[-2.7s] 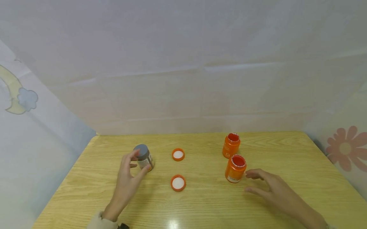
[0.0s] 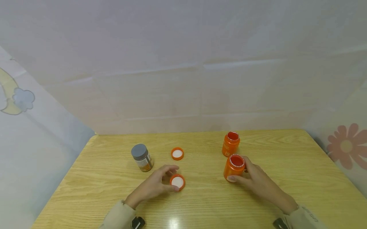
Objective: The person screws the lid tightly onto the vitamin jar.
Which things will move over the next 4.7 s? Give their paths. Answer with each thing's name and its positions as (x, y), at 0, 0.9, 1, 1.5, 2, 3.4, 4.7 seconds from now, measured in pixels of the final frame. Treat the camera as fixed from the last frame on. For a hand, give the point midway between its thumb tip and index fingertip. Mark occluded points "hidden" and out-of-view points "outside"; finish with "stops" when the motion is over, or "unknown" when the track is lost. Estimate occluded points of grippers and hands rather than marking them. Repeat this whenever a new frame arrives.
orange vitamin jar: (235, 169) (234, 168) (234, 168) (234, 169) (232, 171) (225, 177) (220, 180)
orange lid with white liner: (177, 183) (177, 182) (177, 182) (177, 179) (176, 175) (177, 169) (179, 171)
left hand: (183, 179) (183, 184) (183, 184) (183, 179) (181, 175) (183, 170) (184, 172)
right hand: (235, 169) (235, 169) (235, 169) (235, 169) (233, 172) (226, 178) (220, 182)

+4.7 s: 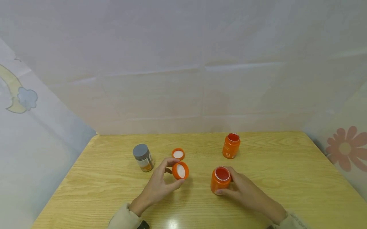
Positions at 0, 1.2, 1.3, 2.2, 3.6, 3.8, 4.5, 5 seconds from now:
orange vitamin jar: (221, 181) (218, 183) (218, 183) (214, 186) (209, 188) stops
orange lid with white liner: (181, 171) (182, 173) (182, 172) (183, 174) (188, 174) (189, 174) (192, 175) (197, 176)
left hand: (185, 172) (189, 173) (189, 173) (188, 175) (196, 175) (197, 175) (199, 176) (203, 177)
right hand: (220, 182) (218, 185) (218, 185) (214, 189) (210, 191) stops

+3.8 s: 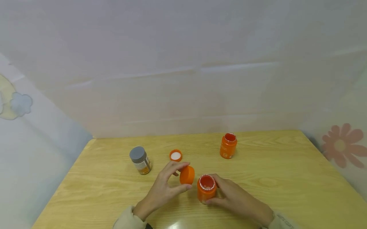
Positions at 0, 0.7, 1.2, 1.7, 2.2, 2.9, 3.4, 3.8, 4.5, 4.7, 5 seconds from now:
orange lid with white liner: (187, 176) (190, 176) (195, 177) (199, 178) (203, 180) (205, 182) stops
left hand: (195, 176) (196, 177) (201, 178) (207, 180) (211, 183) (213, 185) (213, 186) (214, 185) (212, 183) stops

